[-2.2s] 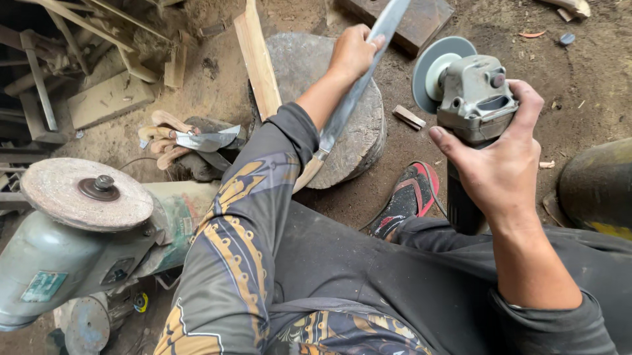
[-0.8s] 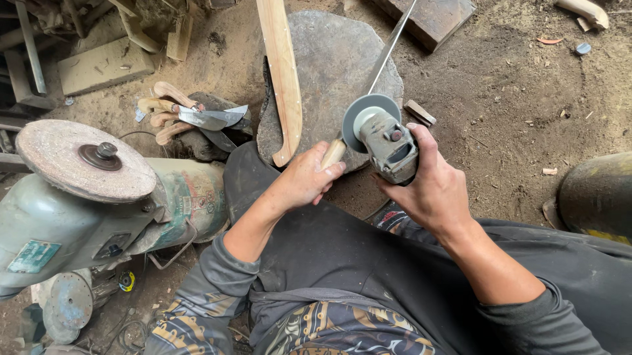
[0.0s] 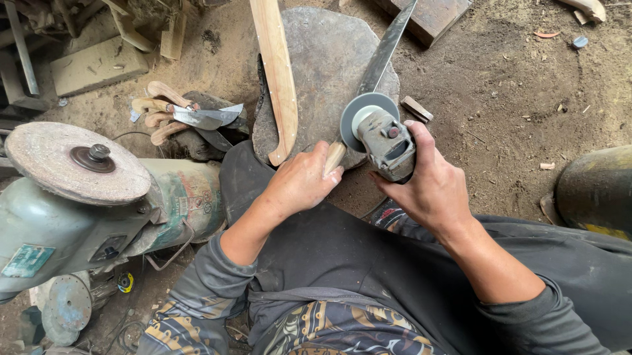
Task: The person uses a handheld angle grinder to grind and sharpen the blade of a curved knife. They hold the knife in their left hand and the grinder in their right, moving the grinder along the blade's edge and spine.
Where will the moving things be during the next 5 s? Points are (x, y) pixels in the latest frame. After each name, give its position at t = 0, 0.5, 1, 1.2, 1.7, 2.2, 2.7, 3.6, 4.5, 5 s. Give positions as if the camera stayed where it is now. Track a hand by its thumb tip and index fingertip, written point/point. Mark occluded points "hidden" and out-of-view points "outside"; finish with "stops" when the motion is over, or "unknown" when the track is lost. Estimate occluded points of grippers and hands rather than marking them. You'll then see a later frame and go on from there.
handheld gray angle grinder: (385, 144) (386, 145) (382, 146) (382, 144) (386, 140) (394, 138) (386, 143) (380, 146) (375, 149) (373, 151)
left hand: (340, 170)/(322, 158) (342, 167)/(322, 157) (340, 170)/(322, 166) (341, 169)/(324, 165) (339, 164)/(328, 158) (338, 159)/(336, 164) (344, 169)/(338, 167) (336, 165)/(332, 166) (332, 165)/(336, 160) (334, 173)/(327, 168)
right hand: (374, 178)/(412, 120) (376, 178)/(413, 121) (372, 179)/(409, 123) (372, 175)/(411, 119) (377, 173)/(417, 118) (379, 173)/(420, 118) (377, 179)/(413, 122) (373, 179)/(407, 125) (374, 184)/(401, 130) (372, 185)/(397, 130)

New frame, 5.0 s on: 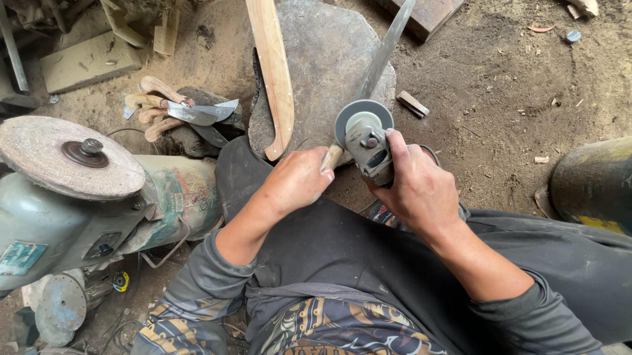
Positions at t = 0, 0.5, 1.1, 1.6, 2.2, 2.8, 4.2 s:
long knife with curved wooden handle: (367, 87) (368, 87) (367, 86) (368, 85) (370, 84) (387, 73) (352, 84)
handheld gray angle grinder: (369, 148) (373, 144) (373, 142) (377, 141) (381, 138) (406, 125) (384, 143)
left hand: (330, 171)/(323, 165) (329, 169)/(322, 164) (328, 168)/(320, 163) (329, 168)/(328, 158) (329, 172)/(332, 155) (330, 176)/(334, 173) (351, 153)/(362, 161)
right hand: (369, 182)/(393, 126) (366, 177)/(398, 122) (366, 177)/(398, 121) (370, 173)/(404, 117) (369, 173)/(404, 119) (387, 159)/(434, 104) (378, 173)/(415, 128)

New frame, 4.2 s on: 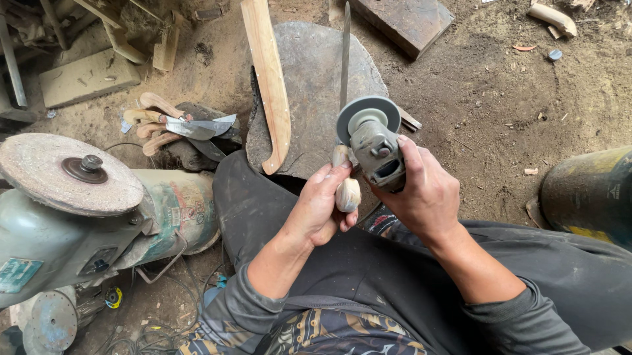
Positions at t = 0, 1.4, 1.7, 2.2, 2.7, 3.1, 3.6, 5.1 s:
long knife with curved wooden handle: (344, 96) (346, 96) (355, 91) (356, 88) (356, 90) (354, 89) (350, 91) (364, 86)
handheld gray angle grinder: (375, 151) (372, 144) (368, 148) (380, 139) (379, 146) stops
left hand: (344, 161)/(355, 169) (355, 180)/(340, 172) (354, 183)/(335, 166) (342, 177)/(330, 161) (341, 175)/(326, 159) stops
right hand: (370, 180)/(403, 136) (362, 179)/(396, 128) (361, 178)/(395, 128) (371, 171)/(406, 122) (370, 175)/(408, 126) (369, 171)/(408, 123) (367, 175)/(404, 126) (367, 175)/(404, 127)

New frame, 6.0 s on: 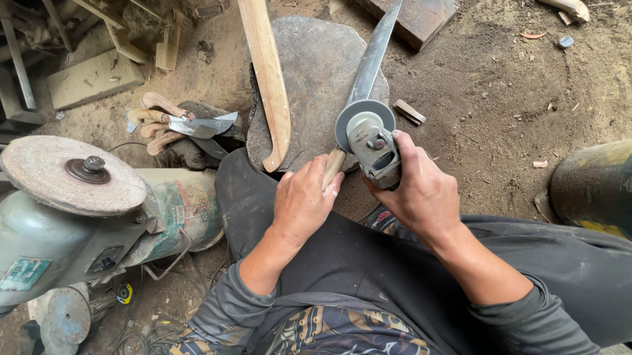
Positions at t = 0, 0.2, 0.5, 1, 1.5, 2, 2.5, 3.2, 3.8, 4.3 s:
long knife with curved wooden handle: (358, 94) (356, 94) (357, 95) (358, 94) (348, 100) (348, 101) (351, 94) stops
handheld gray angle grinder: (373, 149) (372, 149) (371, 151) (375, 147) (366, 156) (364, 159) (375, 146) stops
left hand: (341, 177)/(329, 162) (340, 177)/(328, 162) (339, 178)/(326, 162) (338, 183)/(329, 174) (337, 180)/(327, 169) (336, 182)/(320, 174) (331, 186)/(324, 171) (341, 178)/(348, 175) (335, 168)/(348, 175) (332, 167)/(350, 173)
right hand: (367, 179)/(400, 128) (366, 180)/(399, 129) (364, 179)/(398, 128) (367, 179)/(401, 126) (364, 188)/(390, 135) (362, 188)/(388, 136) (369, 180)/(398, 128) stops

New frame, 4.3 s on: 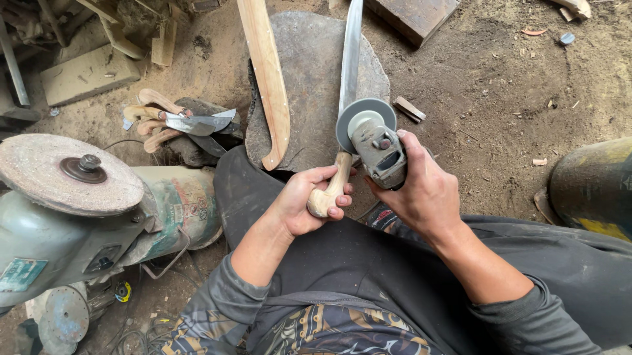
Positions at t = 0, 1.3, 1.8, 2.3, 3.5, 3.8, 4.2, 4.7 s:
long knife with curved wooden handle: (348, 93) (348, 95) (342, 94) (343, 91) (346, 93) (340, 96) (328, 100) (326, 111)
handheld gray angle grinder: (376, 149) (385, 144) (384, 145) (374, 152) (363, 146) (382, 136) (447, 118) (466, 113)
left hand: (333, 166)/(351, 171) (331, 168)/(348, 176) (333, 168)/(337, 175) (335, 163)/(339, 174) (341, 178)/(322, 164) (326, 177)/(315, 169) (335, 174)/(324, 170) (334, 83)/(311, 77)
right hand: (369, 179)/(405, 127) (375, 176)/(414, 124) (372, 176)/(412, 125) (367, 180)/(401, 131) (358, 182)/(387, 129) (371, 166)/(409, 115) (415, 141)/(476, 94) (433, 134)/(494, 91)

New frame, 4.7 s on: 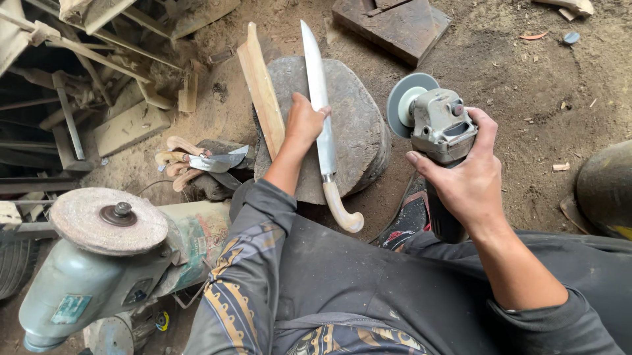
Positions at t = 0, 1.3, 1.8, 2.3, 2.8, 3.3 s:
long knife with curved wooden handle: (325, 133) (223, 199) (221, 213) (224, 216) (219, 216) (224, 213)
handheld gray angle grinder: (440, 133) (381, 144) (359, 162) (357, 162) (364, 151) (350, 160)
left hand: (329, 107)/(307, 104) (102, 236)/(160, 213) (101, 263)/(156, 235) (100, 269)/(163, 241) (101, 267)/(156, 239) (105, 262)/(164, 235)
right hand: (410, 156)/(466, 109) (373, 176)/(403, 127) (356, 194)/(381, 142) (355, 194)/(379, 141) (359, 183)/(384, 135) (345, 193)/(371, 140)

